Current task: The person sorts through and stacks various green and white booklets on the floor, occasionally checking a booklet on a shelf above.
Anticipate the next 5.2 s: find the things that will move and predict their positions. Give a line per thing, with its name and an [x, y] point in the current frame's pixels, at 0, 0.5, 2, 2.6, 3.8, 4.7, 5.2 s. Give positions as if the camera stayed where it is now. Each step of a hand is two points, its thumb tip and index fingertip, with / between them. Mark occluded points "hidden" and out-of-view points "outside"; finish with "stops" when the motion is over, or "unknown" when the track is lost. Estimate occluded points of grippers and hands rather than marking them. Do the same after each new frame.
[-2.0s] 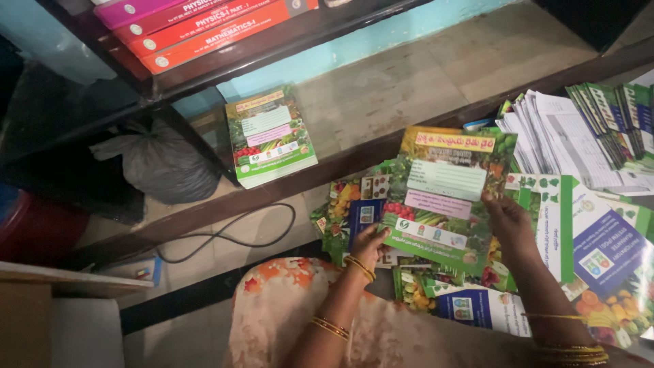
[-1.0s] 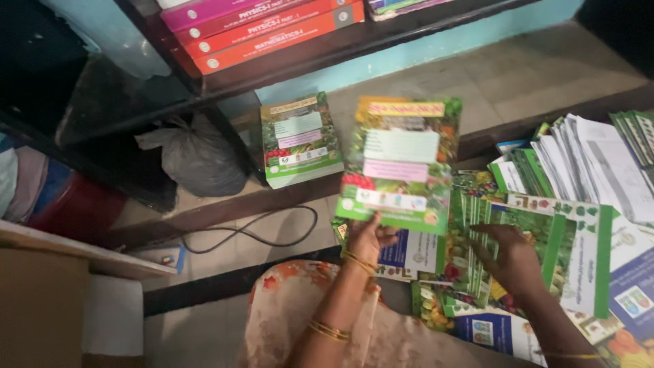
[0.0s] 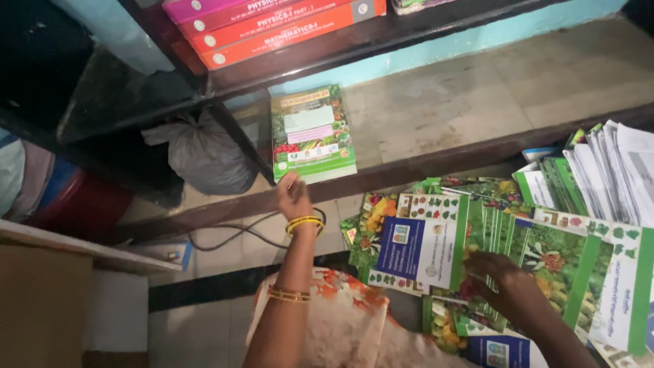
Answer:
green vegetable-cover booklet: [413, 240] [413, 240] [413, 240] [413, 240] [429, 240] [553, 209] [481, 241]
left hand: [297, 184]/[290, 173] [326, 174]/[316, 153] [323, 174]/[316, 154] [324, 173]/[315, 155] [397, 281]/[389, 235] [411, 265]/[412, 251] [413, 260]/[422, 258]
right hand: [470, 282]/[466, 266] [474, 281]/[470, 260] [472, 282]/[468, 264] [471, 282]/[466, 265] [479, 275]/[476, 261] [591, 242]/[589, 233] [449, 296]/[439, 284]

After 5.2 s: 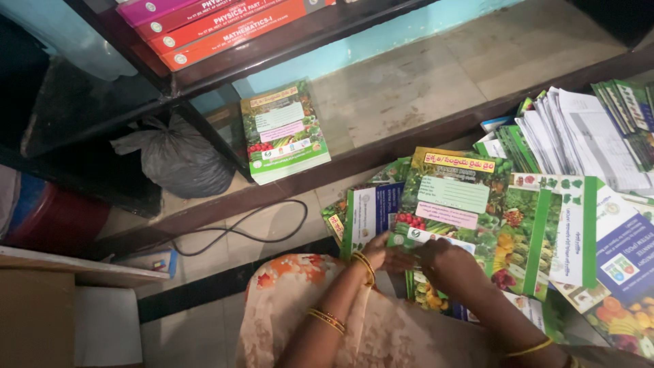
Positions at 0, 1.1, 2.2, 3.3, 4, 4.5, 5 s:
green vegetable-cover booklet: [450, 208] [472, 204] [430, 164] [358, 124] [286, 121] stops
left hand: [394, 238]/[403, 236] [407, 250]/[413, 232] [390, 225]/[392, 216] [328, 181]/[331, 171] [298, 170]/[302, 168] [312, 173]/[308, 167] [311, 172]/[305, 168]
right hand: [428, 265]/[418, 255] [532, 194]/[571, 170] [477, 215]/[472, 205] [404, 175]/[411, 166] [323, 133]/[326, 125] [295, 160]/[281, 137] [298, 164]/[281, 146]

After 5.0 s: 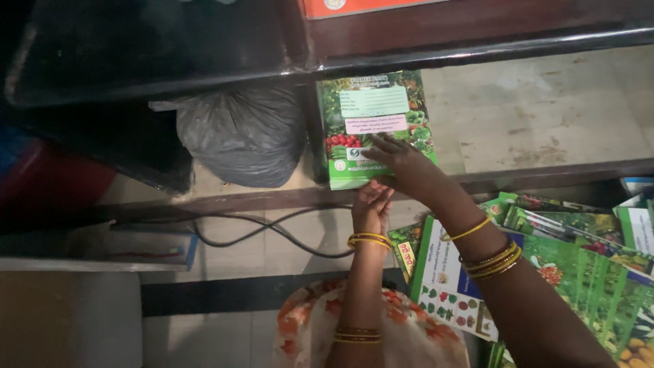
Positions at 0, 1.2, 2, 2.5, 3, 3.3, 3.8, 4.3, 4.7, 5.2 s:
green vegetable-cover booklet: [472, 286] [472, 286] [472, 286] [472, 286] [472, 286] [472, 286] [472, 286] [472, 286] [472, 286] [485, 294]
left hand: [387, 191]/[377, 182] [392, 195]/[389, 182] [393, 195]/[391, 183] [393, 196]/[392, 183] [393, 196]/[391, 183] [392, 197]/[391, 183] [394, 196]/[390, 183] [392, 198]/[389, 185] [418, 225]/[414, 212] [428, 309]/[415, 252]
right hand: [380, 182]/[364, 152] [440, 174]/[435, 139] [433, 183]/[428, 149] [437, 180]/[429, 155] [435, 182]/[429, 157] [437, 183]/[435, 150] [441, 149]/[430, 136] [451, 149]/[445, 135] [595, 327]/[601, 292] outside

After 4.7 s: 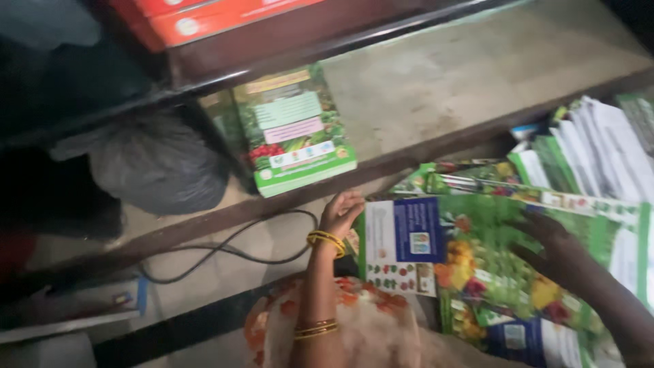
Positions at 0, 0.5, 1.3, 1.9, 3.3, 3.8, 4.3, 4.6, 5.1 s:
green vegetable-cover booklet: [424, 243] [421, 246] [525, 271] [539, 256] [550, 274] [534, 233] [508, 212] [494, 204] [438, 176]
left hand: [361, 205]/[358, 194] [392, 278]/[370, 230] [483, 298]/[454, 245] [429, 256]/[443, 241] [462, 292]/[458, 259] [449, 272]/[430, 240] [435, 267]/[422, 242] [450, 272]/[450, 262] [409, 245]/[406, 233]
right hand: [515, 251]/[512, 221] [602, 257]/[610, 236] [572, 255]/[578, 226] [625, 237]/[613, 234] [550, 233]/[584, 206] [484, 283]/[505, 239] [547, 245]/[537, 223] [536, 246]/[533, 223] [515, 257]/[505, 246]

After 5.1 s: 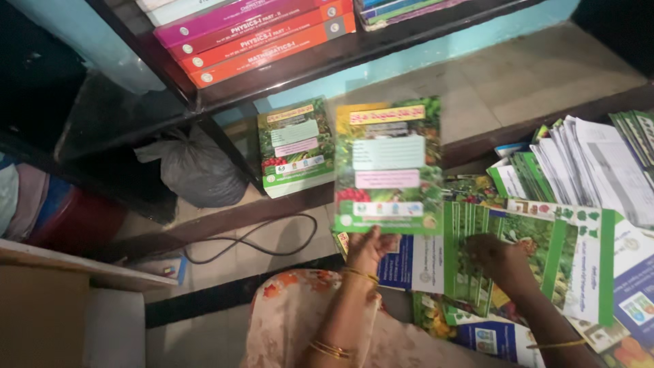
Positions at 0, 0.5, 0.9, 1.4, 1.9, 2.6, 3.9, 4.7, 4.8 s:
green vegetable-cover booklet: [388, 167] [301, 135] [296, 140] [295, 143] [296, 141] [295, 141] [292, 147] stops
left hand: [377, 226]/[380, 220] [302, 178]/[301, 179] [296, 178]/[293, 175] [311, 182]/[305, 163] [308, 182]/[305, 165] [308, 181]/[304, 165] [326, 129]/[308, 114] [327, 128]/[309, 114] [327, 128]/[314, 121]
right hand: [477, 246]/[473, 238] [468, 260]/[463, 249] [466, 260]/[462, 248] [467, 262]/[462, 250] [468, 261]/[462, 249] [466, 260]/[460, 248] [460, 257]/[457, 250] stops

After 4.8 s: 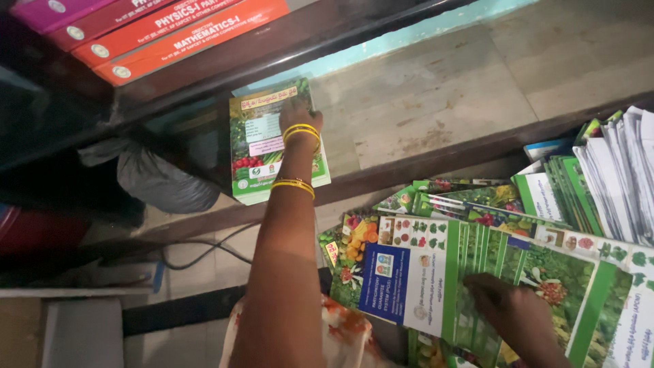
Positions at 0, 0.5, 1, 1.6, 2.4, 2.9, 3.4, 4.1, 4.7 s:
left hand: [316, 114]/[300, 104] [308, 90]/[298, 75] [308, 89]/[301, 85] [314, 89]/[300, 78] [369, 283]/[344, 242] [352, 240]/[344, 220] [244, 200]/[247, 186] [241, 197]/[251, 186] [369, 276]/[356, 237]
right hand: [471, 293]/[469, 281] [473, 292]/[474, 279] [472, 289]/[472, 281] [473, 291]/[473, 279] [512, 296]/[512, 286] [519, 311]/[517, 296] [505, 300]/[507, 281] [503, 314]/[501, 296] [557, 315]/[562, 295]

